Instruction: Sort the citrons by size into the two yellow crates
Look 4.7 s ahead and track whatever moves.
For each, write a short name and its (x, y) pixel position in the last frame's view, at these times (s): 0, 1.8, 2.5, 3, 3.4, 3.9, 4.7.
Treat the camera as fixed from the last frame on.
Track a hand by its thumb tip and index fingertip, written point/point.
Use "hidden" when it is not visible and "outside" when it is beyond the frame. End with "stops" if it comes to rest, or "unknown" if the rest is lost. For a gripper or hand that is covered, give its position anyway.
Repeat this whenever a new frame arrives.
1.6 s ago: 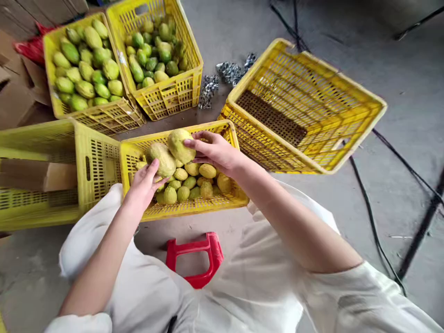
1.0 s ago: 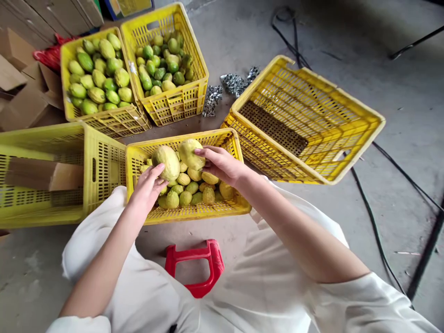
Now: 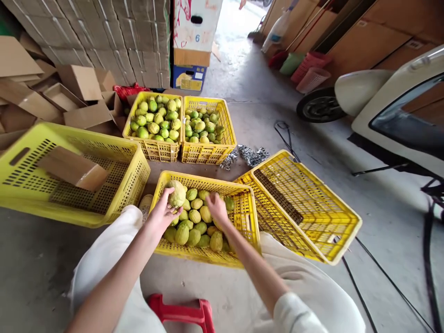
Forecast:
large pale yellow-green citron: (176, 193) hidden (167, 106) stops
large plump yellow citron: hidden hidden hidden (175, 214) (207, 224) (192, 171) (186, 166)
left hand: (173, 189)/(174, 193) (171, 142)/(168, 146) (181, 219)/(180, 212) (183, 218)/(175, 209) (210, 226)/(198, 211) (193, 174)/(185, 159) (183, 163)/(181, 161)

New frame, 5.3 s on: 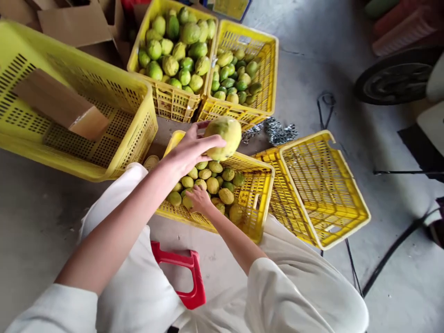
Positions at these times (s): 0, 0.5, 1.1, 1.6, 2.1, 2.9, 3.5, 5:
large plump yellow citron: (223, 137) (255, 159) (227, 146) (223, 149) (224, 148) (228, 153) (247, 153) (251, 152)
bumpy pale green citron: hidden (278, 175) (236, 192) (216, 191) stops
smooth green citron: hidden hidden hidden (270, 181) (270, 181) (258, 176) outside hidden
left hand: (225, 140)/(216, 124) (262, 175)/(248, 142) (232, 147)/(227, 139) (227, 147)/(226, 135) (225, 147)/(221, 135) (229, 152)/(227, 144) (246, 150)/(240, 143) (253, 143)/(244, 139)
right hand: (192, 209)/(186, 197) (297, 178)/(266, 167) (235, 187)/(239, 185) (227, 198)/(231, 194) (229, 188)/(231, 189) (231, 177)/(233, 182) (322, 168)/(295, 166) (315, 159)/(304, 152)

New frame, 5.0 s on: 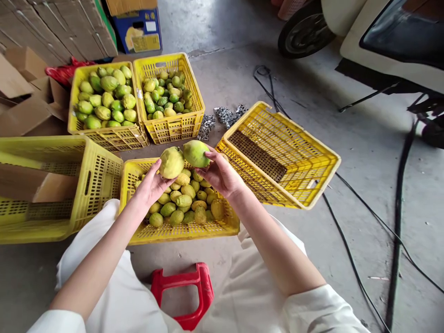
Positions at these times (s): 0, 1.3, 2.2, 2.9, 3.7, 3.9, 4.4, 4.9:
large plump yellow citron: (171, 163) (156, 162) (152, 163) (149, 163) (153, 162) (154, 163) (157, 165) (150, 167)
smooth green citron: (196, 154) (201, 157) (189, 161) (195, 156) (192, 156) (194, 155) (206, 153) (201, 153)
left hand: (164, 157)/(164, 155) (146, 159)/(148, 157) (143, 161)/(144, 158) (139, 162)/(142, 158) (141, 160)/(153, 159) (144, 161)/(152, 160) (146, 166)/(149, 160) (139, 163)/(147, 162)
right hand: (202, 153)/(202, 148) (202, 154)/(207, 154) (200, 151)/(199, 153) (205, 147)/(202, 151) (198, 148)/(192, 153) (200, 145)/(195, 152) (210, 145)/(207, 150) (205, 144)/(203, 148)

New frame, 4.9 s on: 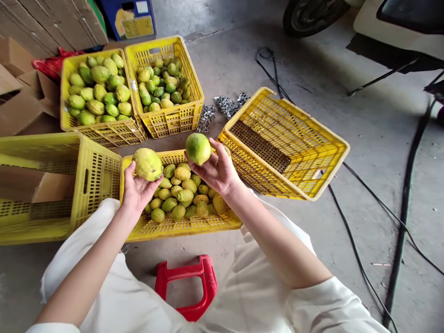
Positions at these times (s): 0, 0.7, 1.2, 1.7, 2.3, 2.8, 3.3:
smooth green citron: (198, 148) (193, 151) (195, 152) (192, 150) (188, 153) (191, 148) (189, 147)
left hand: (135, 160)/(144, 158) (139, 161)/(147, 161) (144, 159)/(149, 158) (150, 164)/(147, 154) (147, 163)/(146, 155) (140, 161)/(143, 157) (141, 159)/(146, 158)
right hand: (204, 136)/(203, 141) (200, 139)/(193, 145) (198, 139)/(197, 143) (196, 138)/(191, 142) (191, 144)/(193, 145) (194, 140)/(197, 141) (196, 141)/(195, 143)

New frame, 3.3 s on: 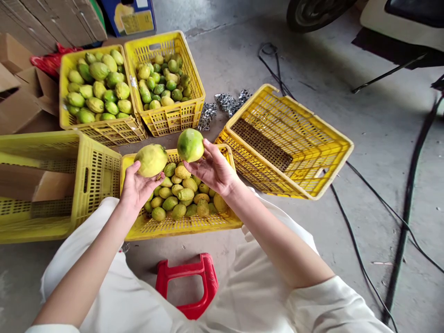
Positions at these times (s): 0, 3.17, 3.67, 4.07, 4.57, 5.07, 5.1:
smooth green citron: (190, 145) hidden (170, 204) stops

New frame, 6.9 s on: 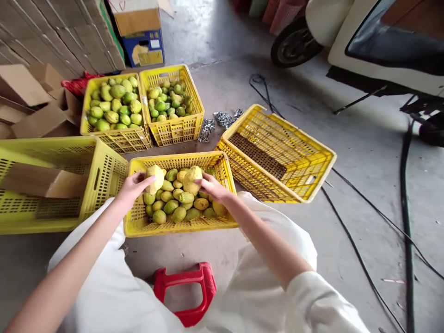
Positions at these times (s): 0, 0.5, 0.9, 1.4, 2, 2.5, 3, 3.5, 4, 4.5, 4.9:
small yellow citron: (155, 178) (156, 172) (156, 164) (152, 160) (153, 157) (142, 159) (146, 158) (154, 160) (153, 161) (154, 163) (152, 165)
long wrinkled yellow citron: hidden (209, 164) (205, 154) (212, 148) (209, 155) (206, 156) (207, 157) (207, 156) (207, 157) (203, 160) (205, 157)
left hand: (157, 175)/(151, 175) (148, 163)/(157, 166) (152, 159)/(153, 161) (147, 162)/(145, 157) (148, 159)/(147, 157) (136, 155)/(136, 154) (141, 155)/(141, 156) (148, 158)/(145, 160) (148, 159)/(148, 160) (150, 160)/(148, 159) (146, 157)/(149, 159)

